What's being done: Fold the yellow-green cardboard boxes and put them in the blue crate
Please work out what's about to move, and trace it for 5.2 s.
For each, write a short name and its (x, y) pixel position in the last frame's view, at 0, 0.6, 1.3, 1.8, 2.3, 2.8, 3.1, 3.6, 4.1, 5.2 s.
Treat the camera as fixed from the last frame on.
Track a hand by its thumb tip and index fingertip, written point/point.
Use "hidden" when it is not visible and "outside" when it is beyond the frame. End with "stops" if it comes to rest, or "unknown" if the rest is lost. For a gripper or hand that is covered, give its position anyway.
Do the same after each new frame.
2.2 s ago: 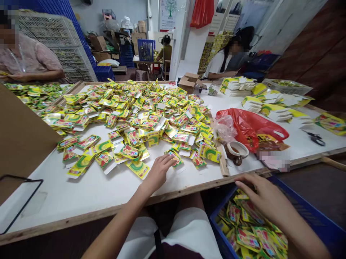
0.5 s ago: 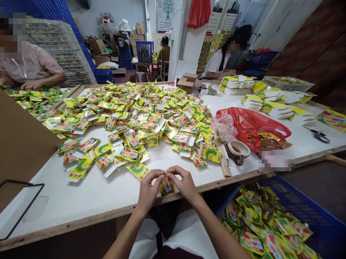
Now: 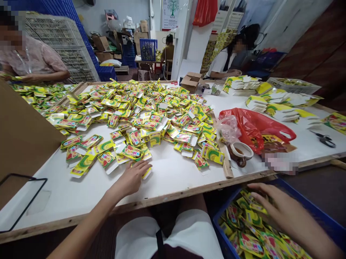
yellow-green cardboard box: (144, 170) (166, 182) (166, 186) (166, 185) hidden hidden hidden hidden hidden hidden
yellow-green cardboard box: (132, 152) (132, 152) (132, 152) (132, 152) (131, 152) (166, 178) (167, 183) (168, 184) (168, 185) hidden
yellow-green cardboard box: (155, 139) (155, 139) (155, 139) (155, 139) (155, 139) (155, 139) (155, 139) (155, 139) (155, 139) (172, 180)
left hand: (136, 176)/(152, 167) (160, 177)/(156, 167) (163, 177)/(165, 175) (160, 178)/(163, 175) (133, 152)/(121, 147) (160, 171)/(159, 166) (163, 176)/(166, 175) (166, 176)/(167, 174) (165, 178)/(167, 175) (169, 173)/(167, 167)
right hand: (250, 193)/(248, 188) (170, 175)/(172, 169) (168, 175)/(165, 174) (170, 175)/(166, 175) (217, 182)/(214, 183) (171, 174)/(171, 165) (171, 175)/(168, 171) (170, 173)/(166, 173) (172, 176)/(169, 175) (177, 172)/(180, 164)

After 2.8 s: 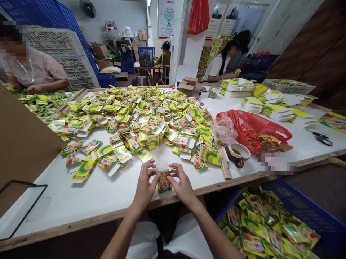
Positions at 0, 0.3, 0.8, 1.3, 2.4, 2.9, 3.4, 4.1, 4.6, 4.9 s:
yellow-green cardboard box: (164, 181) (165, 186) (166, 186) (166, 188) hidden hidden hidden hidden hidden hidden
yellow-green cardboard box: (153, 142) (153, 142) (153, 142) (153, 142) (172, 183) (170, 183) (169, 184) hidden hidden hidden
yellow-green cardboard box: (144, 155) (144, 155) (144, 155) (144, 155) (144, 155) (144, 155) (144, 155) (151, 159) (169, 184) (168, 183)
left hand: (158, 174)/(158, 170) (162, 179)/(165, 178) (164, 179)/(166, 177) (163, 181)/(166, 178) (168, 176)/(166, 170) (166, 176)/(168, 172) (166, 173)/(167, 174) (150, 159)/(153, 160) (165, 181)/(166, 179) (165, 178)/(166, 172)
right hand: (170, 177)/(170, 168) (170, 178)/(167, 174) (168, 176)/(165, 176) (171, 179)/(167, 178) (175, 175)/(178, 167) (176, 172)/(174, 169) (172, 170)/(171, 172) (207, 182)/(204, 180) (173, 176)/(170, 176) (174, 173)/(171, 168)

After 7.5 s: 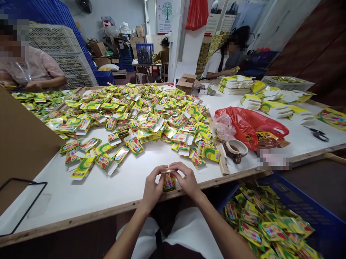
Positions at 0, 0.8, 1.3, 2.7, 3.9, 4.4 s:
yellow-green cardboard box: (169, 181) (185, 179) hidden hidden hidden hidden
yellow-green cardboard box: (135, 145) (135, 145) (143, 153) (161, 181) stops
left hand: (166, 174)/(167, 170) (155, 168)/(157, 164) (146, 153)/(136, 147) (158, 171)/(159, 171) (158, 174)/(152, 168) (158, 176)/(154, 171)
right hand: (172, 171)/(169, 168) (192, 171)/(188, 171) (195, 180)/(193, 173) (163, 168)/(162, 169) (158, 170)/(156, 171) (159, 170)/(157, 172)

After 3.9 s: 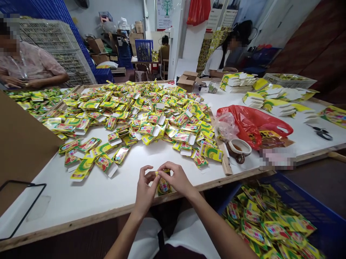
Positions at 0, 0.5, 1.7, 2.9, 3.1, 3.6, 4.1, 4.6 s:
yellow-green cardboard box: (121, 155) (121, 155) (121, 155) (123, 152) (150, 163) (165, 182) stops
left hand: (160, 176)/(154, 169) (161, 177)/(156, 172) (160, 176)/(162, 176) (129, 155)/(121, 146) (151, 167)/(142, 155) (160, 173)/(162, 170) (160, 174)/(162, 173) (154, 177)/(158, 174)

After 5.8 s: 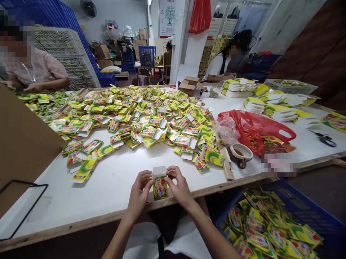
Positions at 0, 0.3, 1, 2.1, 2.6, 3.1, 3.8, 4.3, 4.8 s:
yellow-green cardboard box: (184, 152) (184, 152) (184, 152) (178, 148) (161, 185) (162, 188) (161, 187) (163, 189) (218, 193)
left hand: (153, 179)/(152, 174) (154, 177)/(155, 176) (157, 174)/(157, 174) (153, 178)/(152, 175) (159, 181)/(159, 176) (160, 178)/(161, 175) (159, 176)/(161, 176) (160, 181)/(159, 178) (163, 184)/(162, 176)
right hand: (167, 177)/(166, 171) (165, 174)/(162, 175) (163, 171)/(161, 172) (185, 148)/(186, 146) (167, 177)/(166, 173) (165, 177)/(162, 176) (163, 174)/(160, 175) (165, 180)/(163, 179) (210, 181)/(207, 180)

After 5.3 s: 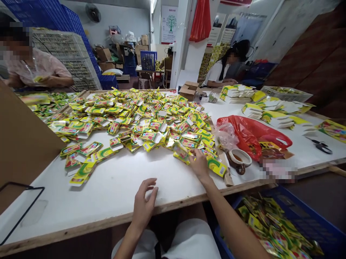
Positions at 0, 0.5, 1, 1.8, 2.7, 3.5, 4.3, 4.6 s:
yellow-green cardboard box: (183, 152) (160, 187) (158, 192) (164, 191) hidden hidden hidden hidden
yellow-green cardboard box: hidden (184, 156) (184, 156) (184, 156) (165, 185) (162, 192) (185, 190) hidden
left hand: (157, 187)/(157, 181) (159, 187)/(156, 176) (155, 184)/(156, 180) (150, 186)/(151, 179) (164, 186)/(160, 175) (159, 182)/(161, 179) (157, 183)/(158, 176) (160, 183)/(161, 181)
right hand: (190, 155)/(187, 153) (170, 178)/(169, 173) (161, 181)/(158, 179) (173, 181)/(169, 181) (168, 179)/(168, 174) (164, 180)/(161, 178) (188, 181)/(185, 182) (206, 181)/(205, 175)

